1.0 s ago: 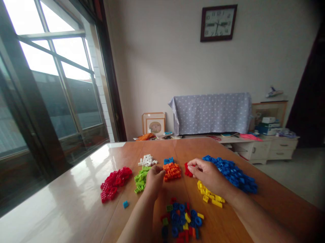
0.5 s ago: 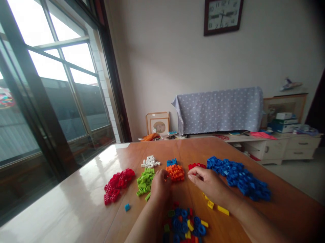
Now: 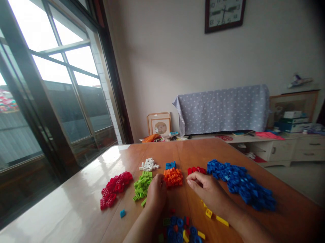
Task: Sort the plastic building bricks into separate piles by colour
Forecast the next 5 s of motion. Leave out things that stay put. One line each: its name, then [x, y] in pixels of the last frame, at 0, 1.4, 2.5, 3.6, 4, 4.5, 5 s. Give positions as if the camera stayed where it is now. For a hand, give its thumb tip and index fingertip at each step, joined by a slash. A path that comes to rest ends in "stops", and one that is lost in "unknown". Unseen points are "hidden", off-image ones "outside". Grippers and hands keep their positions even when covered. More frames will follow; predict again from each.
heap of mixed-colour bricks: [180, 230] [180, 230] [164, 237] outside outside outside outside
left hand: [163, 183]/[165, 181] [162, 185]/[163, 181] [158, 172]/[162, 172] outside/[174, 208] outside/[175, 211] [173, 238]/[176, 212] outside/[186, 205]
right hand: [190, 181]/[189, 185] [190, 188]/[190, 193] outside/[163, 218] [184, 221]/[180, 200] [190, 224]/[184, 205] [211, 221]/[204, 212] [209, 241]/[204, 236]

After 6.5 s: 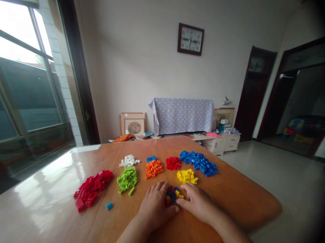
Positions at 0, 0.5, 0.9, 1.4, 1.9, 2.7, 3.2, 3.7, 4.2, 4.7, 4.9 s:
left hand: [177, 210]/[170, 185] [171, 205]/[171, 188] [168, 201]/[170, 193] [165, 199]/[168, 194] [165, 198]/[169, 189] [175, 207]/[160, 177] [179, 210]/[168, 179] [185, 209]/[173, 176] [183, 211]/[172, 178] [184, 215]/[175, 181] [184, 214]/[175, 181]
right hand: [180, 201]/[179, 192] [182, 198]/[176, 191] [181, 194]/[180, 192] unknown

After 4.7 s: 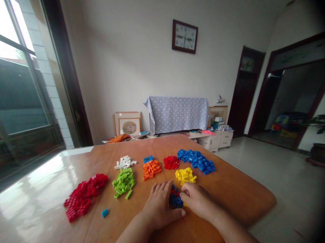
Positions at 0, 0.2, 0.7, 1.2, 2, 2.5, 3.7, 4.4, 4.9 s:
left hand: [186, 216]/[174, 182] [185, 216]/[174, 182] [186, 213]/[174, 183] [174, 203]/[175, 185] [181, 201]/[174, 179] [179, 200]/[172, 174] [181, 203]/[171, 177] [180, 211]/[169, 180] [175, 200]/[169, 181]
right hand: [183, 194]/[185, 197] [183, 195]/[182, 195] [185, 170]/[186, 170] [200, 155]/[201, 153] [181, 177]/[179, 177] [176, 185]/[176, 184] [200, 153]/[198, 152] [183, 184]/[184, 181] [181, 189]/[179, 186]

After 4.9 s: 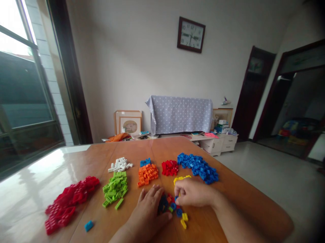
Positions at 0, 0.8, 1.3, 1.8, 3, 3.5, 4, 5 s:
left hand: [170, 217]/[165, 191] [170, 214]/[166, 191] [168, 211]/[166, 192] [169, 214]/[166, 191] [158, 209]/[160, 202] [154, 209]/[158, 203] [156, 198]/[160, 183] [158, 193]/[159, 184]
right hand: [179, 203]/[177, 198] [200, 160]/[199, 155] [198, 164]/[196, 161] [194, 166]/[194, 165] [181, 169]/[180, 166] [192, 156]/[192, 153] [171, 174]/[171, 177] [189, 156]/[189, 155]

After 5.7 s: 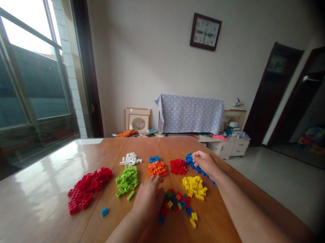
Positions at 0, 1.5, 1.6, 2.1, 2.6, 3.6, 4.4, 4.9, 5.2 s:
blue ring brick: [175, 200] [173, 199] [173, 199] [186, 161] hidden hidden hidden hidden hidden
blue ring brick: hidden hidden hidden [164, 197] [164, 197] [164, 197] [164, 197] [164, 196] [167, 186]
left hand: [161, 191]/[164, 184] [155, 214]/[158, 208] [156, 213]/[158, 208] [156, 197]/[157, 196] [162, 187]/[162, 189] [163, 178]/[161, 177] [155, 186]/[159, 184] [156, 204]/[161, 201] [158, 209]/[162, 205]
right hand: [194, 158]/[192, 157] [179, 201]/[176, 196] [179, 201]/[175, 197] [187, 161]/[186, 162] [197, 155]/[200, 159] [193, 156]/[193, 159] [183, 173]/[182, 175] [167, 199]/[165, 198] [171, 186]/[169, 187]

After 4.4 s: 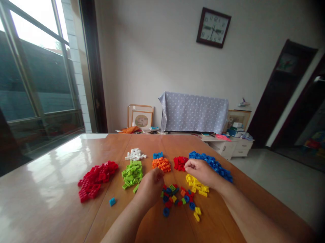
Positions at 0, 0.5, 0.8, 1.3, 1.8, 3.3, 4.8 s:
blue ring brick: [169, 191] [169, 189] [172, 180] [204, 158] hidden hidden hidden
left hand: [161, 180]/[164, 179] [162, 197]/[166, 194] [163, 201]/[167, 197] [159, 200]/[167, 196] [161, 203]/[168, 197] [156, 169]/[157, 167] [167, 196]/[167, 194]
right hand: [188, 169]/[186, 171] [172, 193]/[170, 192] [176, 181]/[174, 182] [204, 158]/[203, 158] [198, 162]/[195, 160] [205, 155]/[204, 152] [178, 191]/[178, 193]

